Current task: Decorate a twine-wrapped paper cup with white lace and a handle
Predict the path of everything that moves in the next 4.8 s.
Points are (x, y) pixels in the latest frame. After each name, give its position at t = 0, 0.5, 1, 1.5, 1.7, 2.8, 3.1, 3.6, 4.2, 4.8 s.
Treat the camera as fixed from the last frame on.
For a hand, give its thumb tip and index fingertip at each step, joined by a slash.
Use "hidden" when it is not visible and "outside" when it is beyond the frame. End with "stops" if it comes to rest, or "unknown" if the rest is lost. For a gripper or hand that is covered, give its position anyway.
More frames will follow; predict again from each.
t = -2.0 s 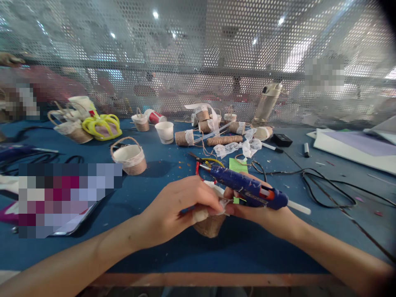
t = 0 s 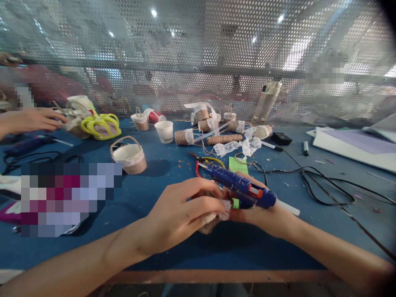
twine-wrapped paper cup with white lace: (212, 217) (212, 212) (212, 214) (216, 215) (217, 215) (220, 214) (222, 214) (220, 217) (215, 217) (215, 219)
blue hot glue gun: (241, 186) (246, 179) (252, 176) (253, 178) (251, 178) (250, 181) (248, 186) (246, 186) (246, 180) (245, 185)
left hand: (216, 207)/(225, 211) (219, 208)/(221, 199) (213, 204)/(220, 204) (215, 203)/(214, 206) (216, 207)/(214, 209) (214, 223)/(221, 223) (223, 231)/(226, 230) (222, 216)/(228, 219) (219, 212)/(226, 216) (218, 209)/(225, 214)
right hand: (224, 218)/(229, 195) (225, 212)/(232, 194) (226, 205)/(234, 197) (229, 206)/(237, 195) (227, 207)/(235, 197) (227, 207)/(235, 196) (228, 212)/(234, 194) (226, 218)/(229, 193) (227, 208)/(230, 194) (227, 214)/(230, 194)

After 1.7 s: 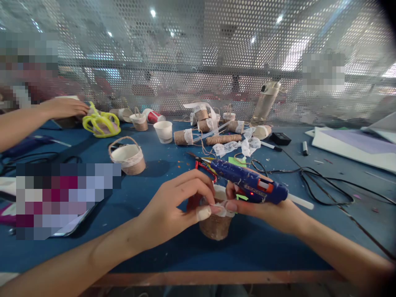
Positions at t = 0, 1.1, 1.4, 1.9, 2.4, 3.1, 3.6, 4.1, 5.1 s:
twine-wrapped paper cup with white lace: (216, 216) (219, 215) (221, 215) (219, 218) (215, 219) (215, 220) (214, 218) (216, 217) (214, 226)
blue hot glue gun: (250, 179) (249, 181) (248, 187) (245, 186) (246, 181) (245, 186) (244, 188) (253, 181) (252, 179)
left hand: (215, 208)/(213, 210) (213, 225)/(220, 224) (223, 233)/(226, 231) (221, 218)/(227, 221) (219, 213)/(226, 217) (217, 210)/(224, 215) (219, 207)/(223, 211) (210, 209)/(214, 199) (208, 204)/(207, 207)
right hand: (226, 208)/(234, 198) (226, 208)/(234, 196) (227, 213)/(234, 195) (225, 219)/(229, 193) (226, 209)/(229, 195) (226, 215)/(229, 195) (225, 227)/(227, 193) (231, 219)/(239, 199) (234, 213)/(234, 208)

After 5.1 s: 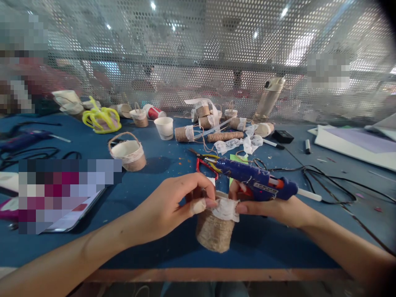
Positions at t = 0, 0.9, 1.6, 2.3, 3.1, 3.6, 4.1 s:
twine-wrapped paper cup with white lace: (217, 224) (217, 227) (215, 226) (225, 196) (221, 184) (220, 184) (225, 213)
blue hot glue gun: (256, 177) (253, 183) (253, 183) (270, 188) (263, 194) (269, 191) (263, 195)
left hand: (210, 202)/(209, 205) (215, 213)/(224, 219) (216, 206)/(220, 204) (216, 184)/(207, 194) (217, 191)/(209, 197) (211, 188)/(206, 192) (220, 204)/(220, 205)
right hand: (237, 212)/(237, 206) (233, 215)/(232, 197) (232, 214)/(232, 198) (234, 197)/(244, 190) (230, 202)/(241, 191) (235, 196)/(244, 189) (232, 213)/(238, 198)

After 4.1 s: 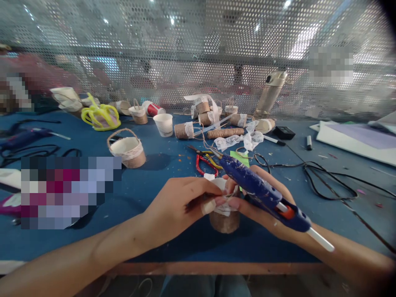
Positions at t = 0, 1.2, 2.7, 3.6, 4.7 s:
twine-wrapped paper cup with white lace: (224, 209) (223, 206) (223, 205) (224, 198) (225, 211)
blue hot glue gun: (262, 190) (258, 190) (269, 194) (274, 209) (264, 172)
left hand: (219, 200)/(219, 201) (220, 215)/(235, 203) (213, 198)/(208, 198) (212, 213)/(208, 208) (213, 199)/(215, 194)
right hand: (231, 209)/(236, 194) (231, 197)/(236, 188) (234, 200)/(243, 194) (239, 215)/(245, 201) (237, 191)/(237, 191)

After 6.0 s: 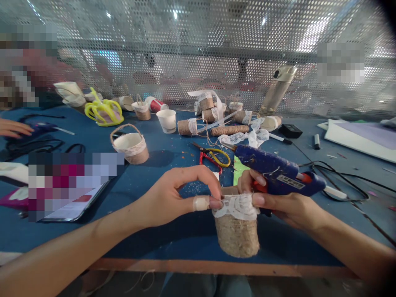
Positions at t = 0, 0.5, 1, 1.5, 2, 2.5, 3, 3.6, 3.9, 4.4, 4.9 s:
twine-wrapped paper cup with white lace: (236, 224) (237, 224) (226, 220) (227, 210) (223, 204) (221, 208) (223, 217) (229, 225) (230, 226) (223, 224) (222, 218)
blue hot glue gun: (277, 172) (276, 173) (269, 179) (278, 178) (283, 186) (275, 184) (278, 180) (277, 175) (277, 175) (269, 184) (271, 178)
left hand: (218, 206)/(218, 201) (223, 202)/(222, 198) (233, 211)/(226, 214) (230, 210)/(223, 212) (233, 227)/(226, 187) (232, 216)/(212, 213) (234, 228)/(222, 208) (214, 203)/(224, 203) (216, 199)/(219, 200) (234, 220)/(227, 214) (232, 208)/(226, 210)
right hand: (252, 199)/(259, 190) (250, 201)/(256, 195) (238, 202)/(239, 197) (240, 200)/(241, 189) (242, 216)/(248, 204) (239, 219)/(238, 200) (244, 213)/(252, 204) (253, 209)/(261, 197) (253, 212)/(255, 203) (238, 213)/(245, 206) (239, 210)/(243, 202)

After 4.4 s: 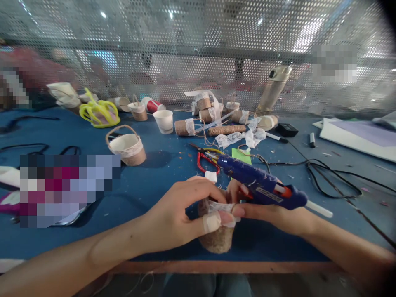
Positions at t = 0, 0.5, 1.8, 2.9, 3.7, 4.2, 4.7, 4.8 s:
twine-wrapped paper cup with white lace: (218, 224) (218, 218) (219, 218) (221, 224) (207, 194) stops
blue hot glue gun: (263, 183) (265, 177) (264, 181) (261, 179) (286, 208) (277, 211) stops
left hand: (229, 219)/(223, 213) (227, 208)/(221, 209) (226, 209)/(222, 212) (227, 207)/(218, 221) (204, 171)/(203, 182) (201, 172)/(201, 185) (203, 176)/(202, 190) (203, 177)/(202, 190)
right hand: (233, 212)/(241, 205) (234, 209)/(238, 201) (232, 206)/(238, 196) (231, 210)/(236, 196) (260, 199)/(273, 204) (257, 199)/(269, 205) stops

